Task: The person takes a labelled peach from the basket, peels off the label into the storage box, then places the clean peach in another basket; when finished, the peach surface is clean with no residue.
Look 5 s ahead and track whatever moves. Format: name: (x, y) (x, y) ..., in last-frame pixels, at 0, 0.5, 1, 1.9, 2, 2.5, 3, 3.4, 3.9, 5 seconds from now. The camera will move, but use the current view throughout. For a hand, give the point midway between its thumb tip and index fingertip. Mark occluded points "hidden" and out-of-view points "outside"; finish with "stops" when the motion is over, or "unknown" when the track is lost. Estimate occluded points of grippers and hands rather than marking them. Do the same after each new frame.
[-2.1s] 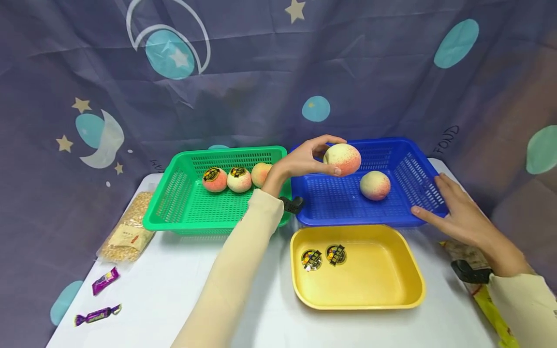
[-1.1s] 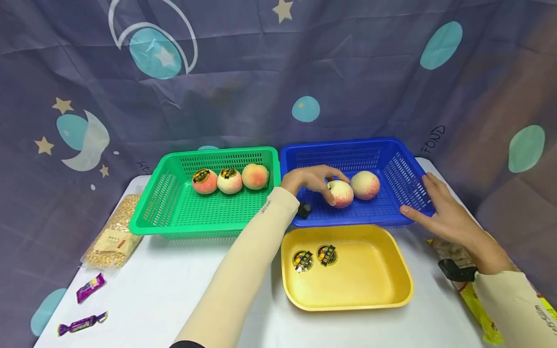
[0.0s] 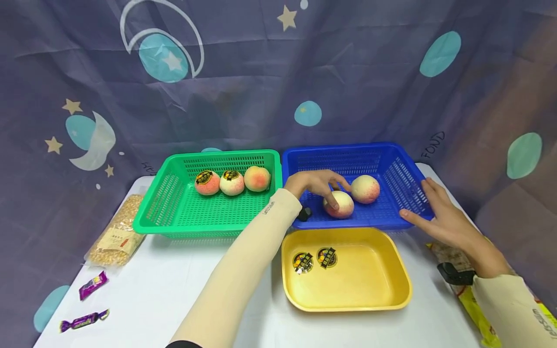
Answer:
cream-coloured peach: (232, 183) (232, 183) (232, 183) (232, 183) (232, 183) (232, 183) (232, 183) (230, 184) (224, 193) (219, 204)
round black and gold label: (231, 175) (231, 175) (231, 175) (231, 175) (231, 175) (231, 175) (231, 175) (231, 177) (224, 191) (219, 200)
left hand: (352, 200) (346, 193) (300, 180) (166, 205) stops
right hand: (422, 195) (422, 195) (424, 195) (309, 166) (290, 163) (242, 162) (235, 172) (236, 181) (229, 193) (223, 205)

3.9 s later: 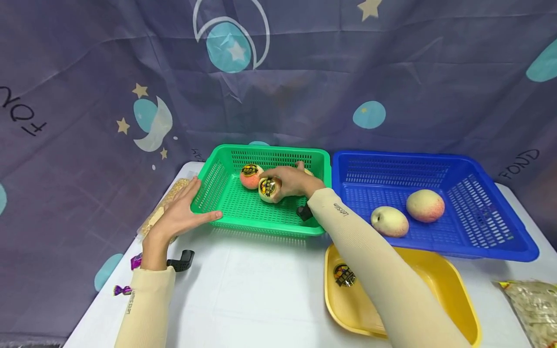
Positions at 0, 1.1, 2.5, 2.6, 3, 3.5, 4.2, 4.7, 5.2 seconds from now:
cream-coloured peach: (270, 189) (272, 203) (293, 278) (294, 276) (296, 275) stops
round black and gold label: (269, 188) (271, 198) (291, 273) (292, 269) (295, 272) (312, 262) (354, 298) (352, 301) (354, 309)
left hand: (216, 195) (227, 197) (286, 268) (291, 269) (302, 277) stops
right hand: (273, 190) (273, 203) (296, 278) (297, 278) (302, 273) (323, 260) (371, 299) (373, 304) (382, 297)

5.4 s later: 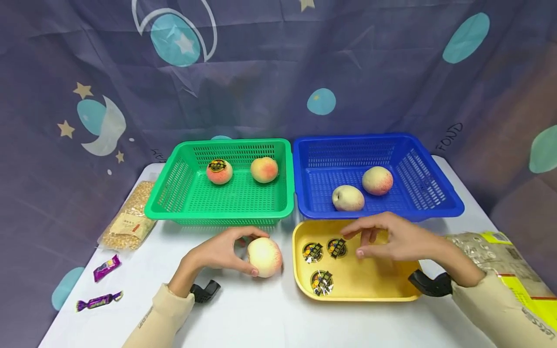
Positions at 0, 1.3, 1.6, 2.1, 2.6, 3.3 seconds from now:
cream-coloured peach: (264, 257) (331, 158) (347, 151) (351, 160) (350, 173) (346, 168)
left hand: (271, 258) (339, 155) (356, 147) (362, 157) (361, 173) (355, 159)
right hand: (358, 246) (441, 189) stops

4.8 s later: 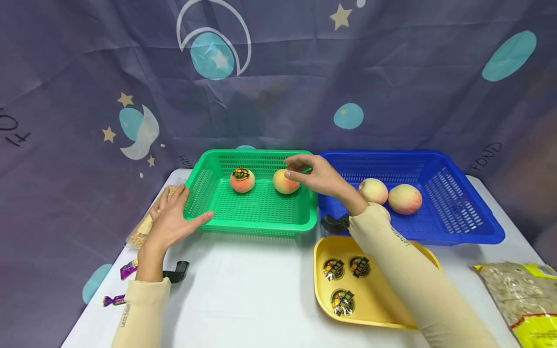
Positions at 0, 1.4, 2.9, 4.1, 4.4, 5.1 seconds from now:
reddish peach: (242, 181) (242, 181) (239, 179) (279, 251) (282, 272) (283, 271)
round black and gold label: (240, 174) (240, 174) (237, 175) (281, 246) (281, 268) (284, 266)
left hand: (205, 199) (205, 200) (205, 200) (259, 252) (269, 264) (288, 272)
right hand: (291, 169) (247, 171) (241, 178) (282, 254) (285, 274) (291, 270)

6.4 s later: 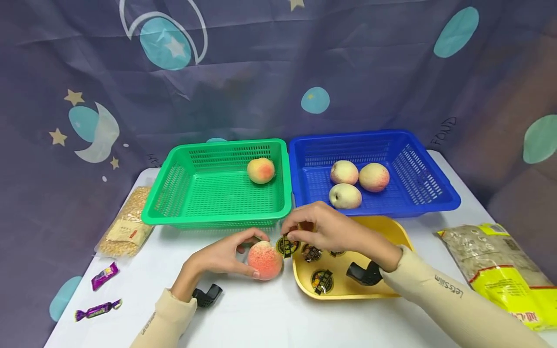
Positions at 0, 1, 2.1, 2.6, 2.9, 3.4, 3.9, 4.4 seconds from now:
reddish peach: (265, 261) (264, 260) (262, 263) (266, 269) (264, 244) (285, 188) (316, 161) (341, 146)
round black and gold label: (288, 245) (349, 274) stops
left hand: (272, 260) (271, 260) (268, 263) (272, 268) (270, 241) (292, 185) (323, 156) (349, 142)
right hand: (293, 239) (359, 273) (379, 244) (424, 188) (434, 181) (438, 185) stops

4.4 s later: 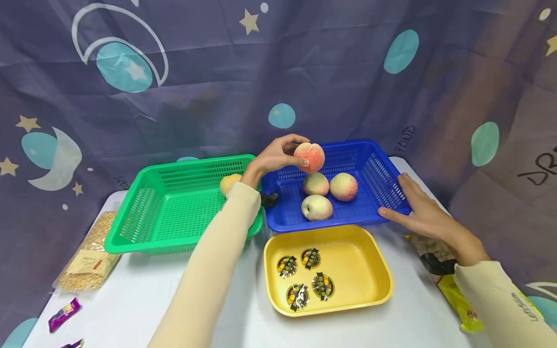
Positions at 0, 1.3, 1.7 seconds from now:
reddish peach: (309, 158) (326, 165) (323, 175)
left hand: (316, 153) (336, 160) (326, 168)

